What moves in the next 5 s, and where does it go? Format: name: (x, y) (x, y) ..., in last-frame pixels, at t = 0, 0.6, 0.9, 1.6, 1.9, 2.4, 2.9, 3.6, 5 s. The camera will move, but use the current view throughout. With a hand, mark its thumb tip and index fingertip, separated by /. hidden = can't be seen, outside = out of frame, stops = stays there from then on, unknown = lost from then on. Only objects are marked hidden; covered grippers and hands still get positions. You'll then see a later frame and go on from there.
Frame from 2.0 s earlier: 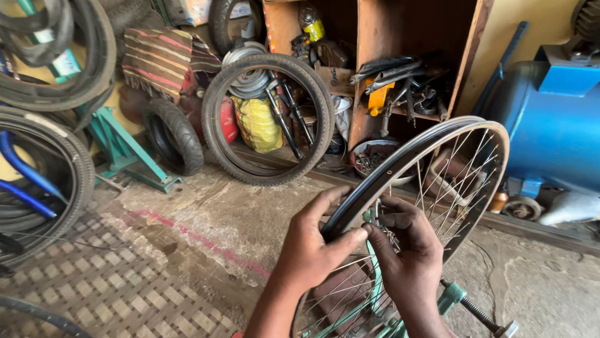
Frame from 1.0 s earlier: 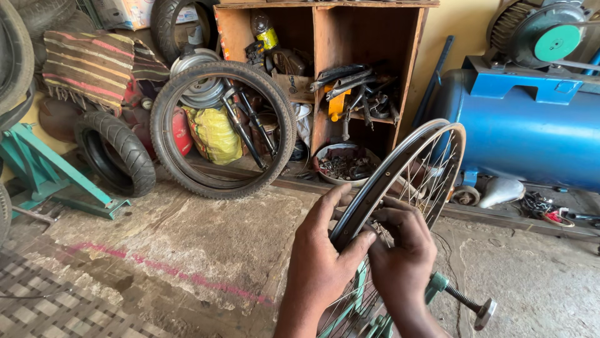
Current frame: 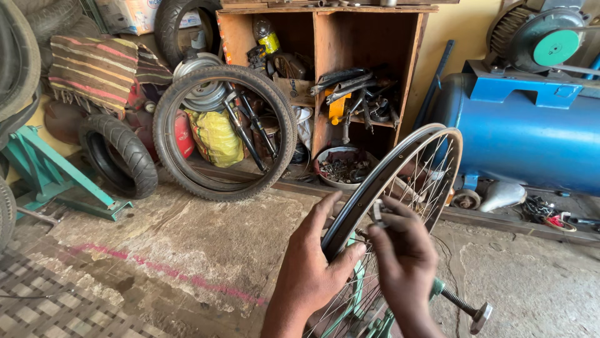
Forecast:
spoked bicycle wheel without tire: (384, 233) (388, 232) (391, 232) (395, 233) (402, 232) (411, 234) (429, 229) (428, 229) (424, 237)
small round metal spoke wrench: (377, 212) (377, 212) (376, 210) (365, 216) (363, 219) (356, 220) (373, 212) stops
left hand: (363, 247)/(336, 189) (365, 244)/(362, 201) (363, 244)/(360, 201) (357, 244)/(357, 202) (355, 247)/(359, 202) (355, 246)/(361, 205) (371, 244)/(374, 208) (369, 239)/(370, 209) (368, 234)/(364, 209)
right hand: (373, 228)/(375, 223) (378, 218)/(375, 206) (379, 213)/(371, 202) (365, 221)/(363, 213) (360, 227)/(365, 217) (344, 222)/(348, 205) (360, 223)/(374, 194) (367, 226)/(385, 194) (360, 219)/(359, 199)

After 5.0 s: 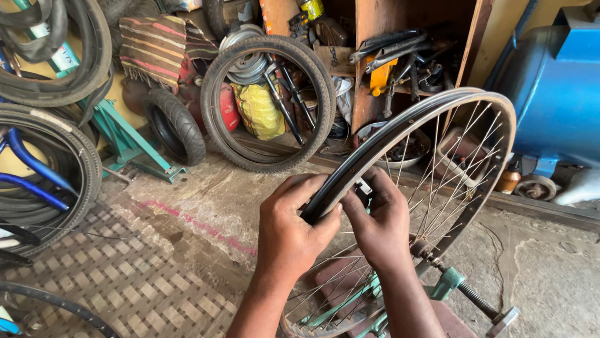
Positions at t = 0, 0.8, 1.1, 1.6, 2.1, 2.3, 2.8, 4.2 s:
spoked bicycle wheel without tire: (398, 214) (388, 216) (394, 218) (391, 216) (396, 216) (387, 222) (362, 232) (375, 228)
small round metal spoke wrench: (363, 188) (358, 190) (368, 188) (362, 185) (359, 190) (362, 182) (424, 169) (346, 199)
left hand: (335, 204)/(333, 177) (334, 205)/(332, 180) (335, 206)/(334, 180) (335, 203)/(336, 181) (336, 205)/(335, 189) (330, 214)/(328, 191) (323, 228)/(349, 190) (326, 216)/(328, 182)
right hand: (342, 191)/(346, 169) (360, 189)/(360, 187) (355, 186)/(355, 170) (360, 191)/(367, 166) (353, 198)/(355, 194) (357, 199)/(365, 195) (423, 181)/(424, 170) (349, 210)/(355, 194)

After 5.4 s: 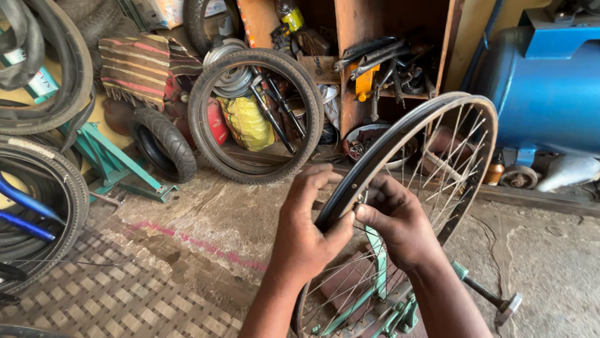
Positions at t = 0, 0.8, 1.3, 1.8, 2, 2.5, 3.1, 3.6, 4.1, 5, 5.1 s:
spoked bicycle wheel without tire: (394, 216) (389, 220) (378, 220) (361, 227) (359, 229) (360, 238) (360, 231) (361, 231) (365, 230) (370, 232) (371, 229)
small round metal spoke wrench: (363, 198) (379, 178) (390, 177) (391, 183) (378, 211) (370, 226) (366, 208) (371, 209) (371, 204) (369, 211) (369, 210)
left hand: (348, 210)/(336, 178) (342, 223)/(341, 179) (345, 210)/(324, 182) (353, 241)/(333, 181) (338, 267)/(323, 187) (333, 256)/(329, 209) (346, 229)/(330, 199) (346, 222)/(334, 198) (348, 223)/(332, 184) (348, 228)/(338, 190) (349, 228)/(337, 192)
right hand: (354, 212)/(349, 186) (366, 180)/(367, 157) (388, 184)/(388, 190) (389, 188)/(389, 181) (385, 208)/(383, 195) (377, 221)/(373, 209) (365, 203)/(365, 200) (368, 210)/(370, 196) (371, 210)/(368, 195) (366, 197)/(357, 197) (367, 199)/(361, 193)

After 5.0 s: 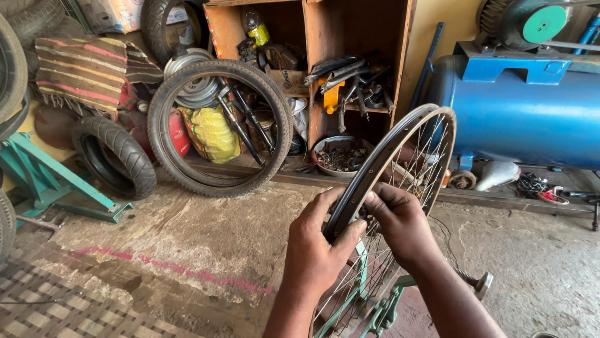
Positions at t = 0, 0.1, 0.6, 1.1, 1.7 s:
small round metal spoke wrench: (367, 208) (367, 207) (372, 190) (380, 181) (377, 180)
right hand: (365, 195)/(353, 197) (365, 197)/(357, 193) (369, 196)/(371, 187) (381, 187)/(381, 179) (377, 173)/(367, 170)

